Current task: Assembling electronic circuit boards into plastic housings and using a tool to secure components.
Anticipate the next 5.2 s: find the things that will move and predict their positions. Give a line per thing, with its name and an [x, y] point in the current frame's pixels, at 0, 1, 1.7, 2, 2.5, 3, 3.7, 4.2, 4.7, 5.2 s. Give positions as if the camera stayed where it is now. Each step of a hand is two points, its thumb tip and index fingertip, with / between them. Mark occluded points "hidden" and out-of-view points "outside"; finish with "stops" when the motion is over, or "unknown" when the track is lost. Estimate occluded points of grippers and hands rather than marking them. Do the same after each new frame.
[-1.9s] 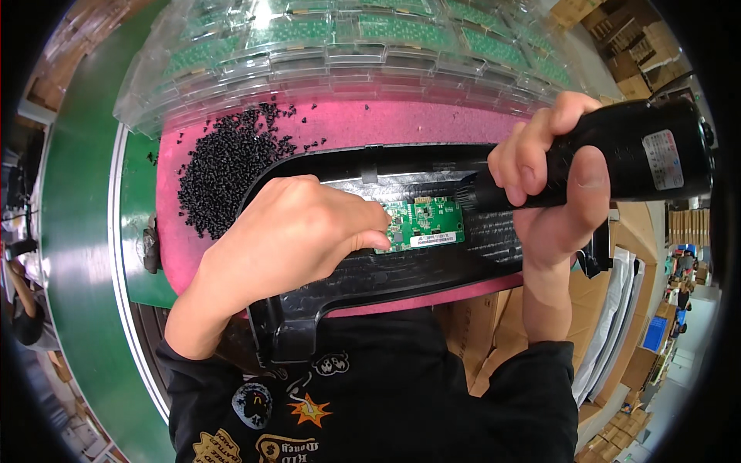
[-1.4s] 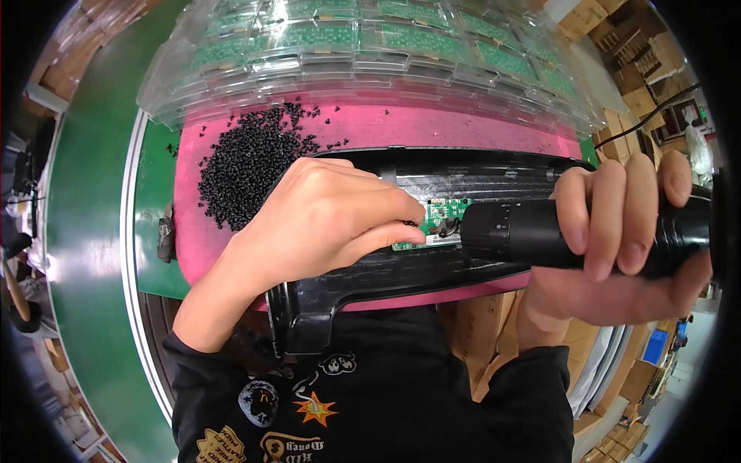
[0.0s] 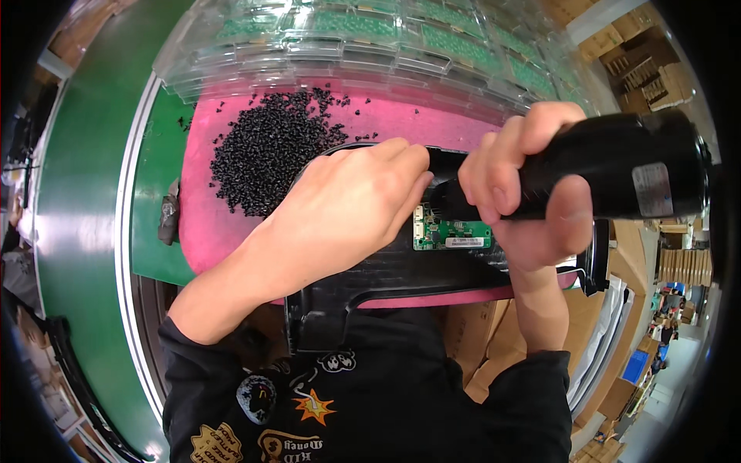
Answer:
black electric screwdriver: [573, 174] [609, 189] [585, 261] [581, 267] [574, 242] [563, 265] [573, 269] [604, 262] [605, 252] [602, 240]
left hand: [418, 184]/[401, 178] [417, 213]/[409, 202] [429, 238]/[433, 220] [431, 237]/[436, 219] [427, 217]/[409, 205] [425, 195]/[407, 187] [428, 236]/[430, 219] [419, 241]/[442, 192] [401, 245]/[430, 199] [408, 225]/[433, 188]
right hand: [587, 186]/[519, 124] [629, 186]/[589, 145] [689, 326]/[679, 236] [667, 367]/[674, 250] [620, 280]/[566, 192] [581, 343]/[556, 222] [644, 374]/[649, 245] [656, 315]/[639, 220] [642, 260]/[607, 197] [626, 249]/[588, 189]

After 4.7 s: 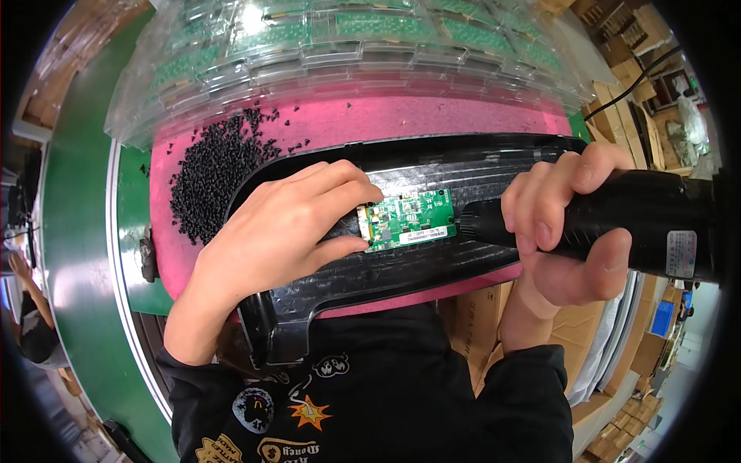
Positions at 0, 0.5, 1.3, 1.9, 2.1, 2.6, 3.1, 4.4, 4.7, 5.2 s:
black electric screwdriver: [596, 220] [591, 206] [506, 109] stops
black plastic housing: [408, 226] [408, 226] [462, 226] [45, 154] [37, 243] [84, 409] outside stops
black plastic housing: hidden hidden hidden [614, 327] [614, 327] [610, 315] [662, 343] [430, 238] stops
green circuit board: [408, 220] [408, 220] [419, 243] hidden hidden hidden hidden hidden hidden hidden
left hand: [354, 249]/[374, 196] [353, 228]/[369, 184] [294, 204]/[294, 189] [60, 254]/[61, 245] [48, 265]/[48, 246] [52, 242]/[51, 243] [224, 257]/[218, 240] [346, 201]/[340, 166] [349, 197]/[342, 179] [348, 184]/[336, 166]
right hand: [633, 242]/[577, 155] [604, 231]/[547, 150] [691, 228]/[693, 189] [574, 295]/[599, 284] [544, 282]/[559, 270] [608, 313]/[614, 320] [667, 357]/[658, 358] [298, 4]/outside outside outside

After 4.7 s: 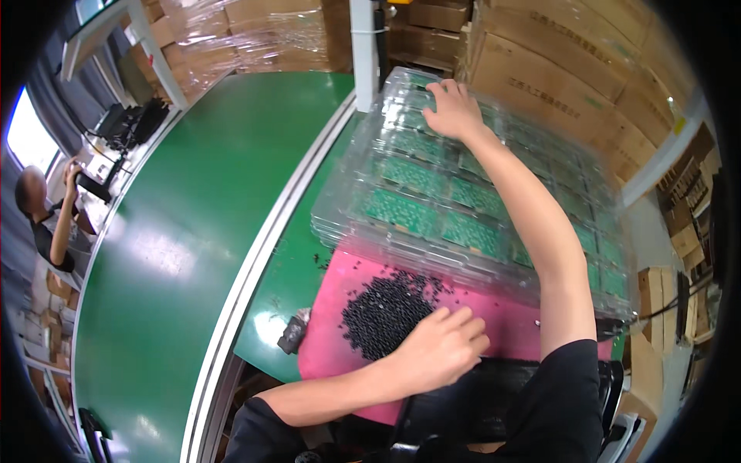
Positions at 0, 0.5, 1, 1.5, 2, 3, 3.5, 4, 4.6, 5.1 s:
black electric screwdriver: [604, 329] [604, 329] [604, 329] [604, 329] [604, 329] [604, 329] [604, 329] [594, 321] [605, 399] [575, 443]
green circuit board: hidden [463, 89] [550, 358] [543, 386] [498, 400] [502, 395] stops
left hand: [472, 361]/[474, 349] [478, 354]/[478, 343] [507, 356]/[545, 338] [508, 396]/[537, 367] [463, 412]/[488, 383] [471, 404]/[491, 376] [483, 356]/[491, 333] [445, 316]/[458, 306] [489, 353]/[497, 346] [494, 386]/[504, 378]
right hand: [427, 111]/[431, 88] [470, 95]/[471, 80] [563, 349]/[564, 331] [551, 402]/[577, 367] [511, 417]/[527, 386] [515, 410]/[531, 379] [590, 372]/[601, 346] [632, 318]/[647, 304] [669, 400]/[662, 353] unknown

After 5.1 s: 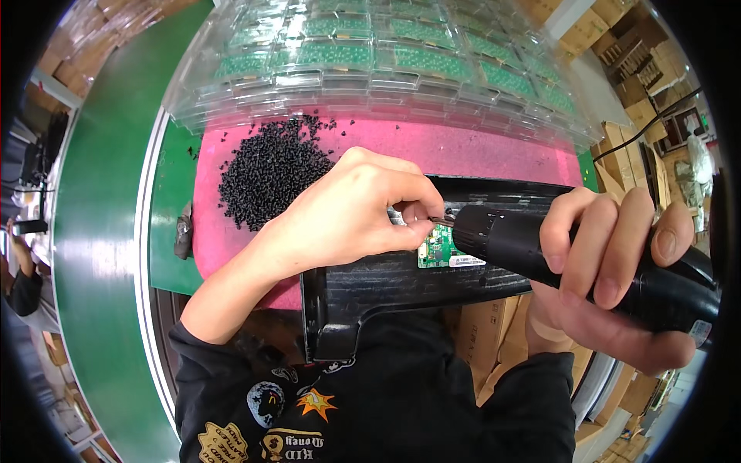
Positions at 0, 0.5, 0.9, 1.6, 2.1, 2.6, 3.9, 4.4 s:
black electric screwdriver: [579, 266] [579, 268] [585, 270] [605, 226] [598, 215] [586, 244] [548, 197] [566, 235]
left hand: [421, 225]/[430, 211] [425, 235]/[436, 218] [422, 231]/[436, 217] [408, 234]/[431, 222] [387, 239]/[427, 232] [405, 228]/[435, 222] [391, 239]/[383, 231] [423, 241]/[414, 223]
right hand: [660, 381]/[664, 234] [641, 410]/[667, 262] [617, 414]/[659, 265] [663, 262]/[598, 187] [653, 247]/[578, 175] [675, 309]/[633, 201] [568, 219]/[482, 148] [687, 277]/[621, 184]

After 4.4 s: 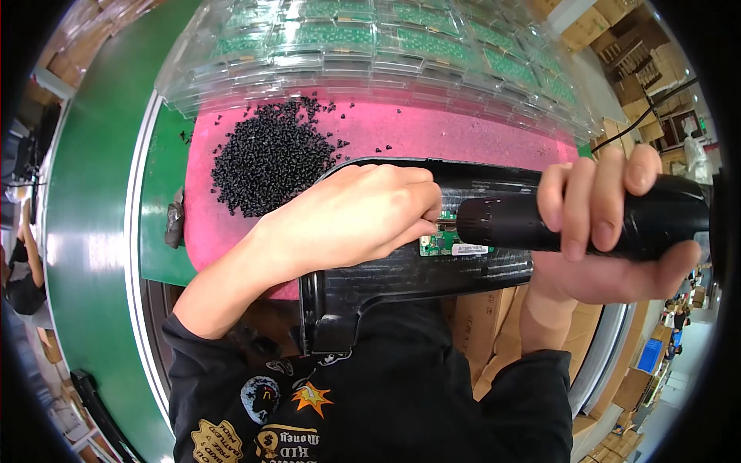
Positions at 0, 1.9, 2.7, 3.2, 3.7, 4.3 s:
black electric screwdriver: [579, 220] [561, 256] [576, 264] [595, 276] [596, 257] [588, 276]
left hand: [425, 227]/[416, 208] [421, 198]/[413, 185] [430, 246]/[425, 217] [440, 252]/[446, 216] [435, 250]/[448, 219] [439, 252]/[445, 229]
right hand: [694, 265]/[633, 170] [547, 368]/[499, 224] [661, 370]/[657, 257] [661, 376]/[656, 255] [676, 301]/[641, 232] [666, 354]/[653, 249]

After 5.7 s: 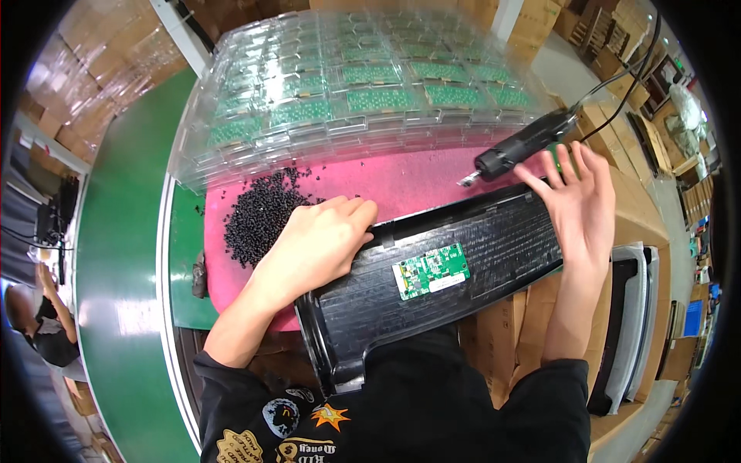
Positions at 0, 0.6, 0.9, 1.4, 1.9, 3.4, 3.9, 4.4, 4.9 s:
black plastic housing: [431, 269] [100, 215] [110, 274] [140, 300] hidden hidden hidden hidden hidden
black plastic housing: [614, 336] [614, 336] [614, 336] [614, 336] [614, 336] [614, 336] [614, 336] [606, 329] [648, 319]
green circuit board: [431, 271] [111, 246] hidden hidden hidden hidden hidden hidden hidden
clear plastic tray: [359, 75] [359, 75] [376, 71] [375, 20] hidden outside outside outside hidden
left hand: [369, 237]/[358, 224] [140, 334]/[118, 305] [119, 326]/[118, 312] [108, 306]/[101, 290] [200, 307]/[187, 300] [513, 357]/[518, 362] [494, 351]/[490, 355] [444, 360]/[442, 336] [478, 349]/[482, 348]
right hand: [586, 150]/[570, 141] [526, 129]/[544, 88] [466, 137]/[470, 108] [468, 15]/[468, 4] unknown

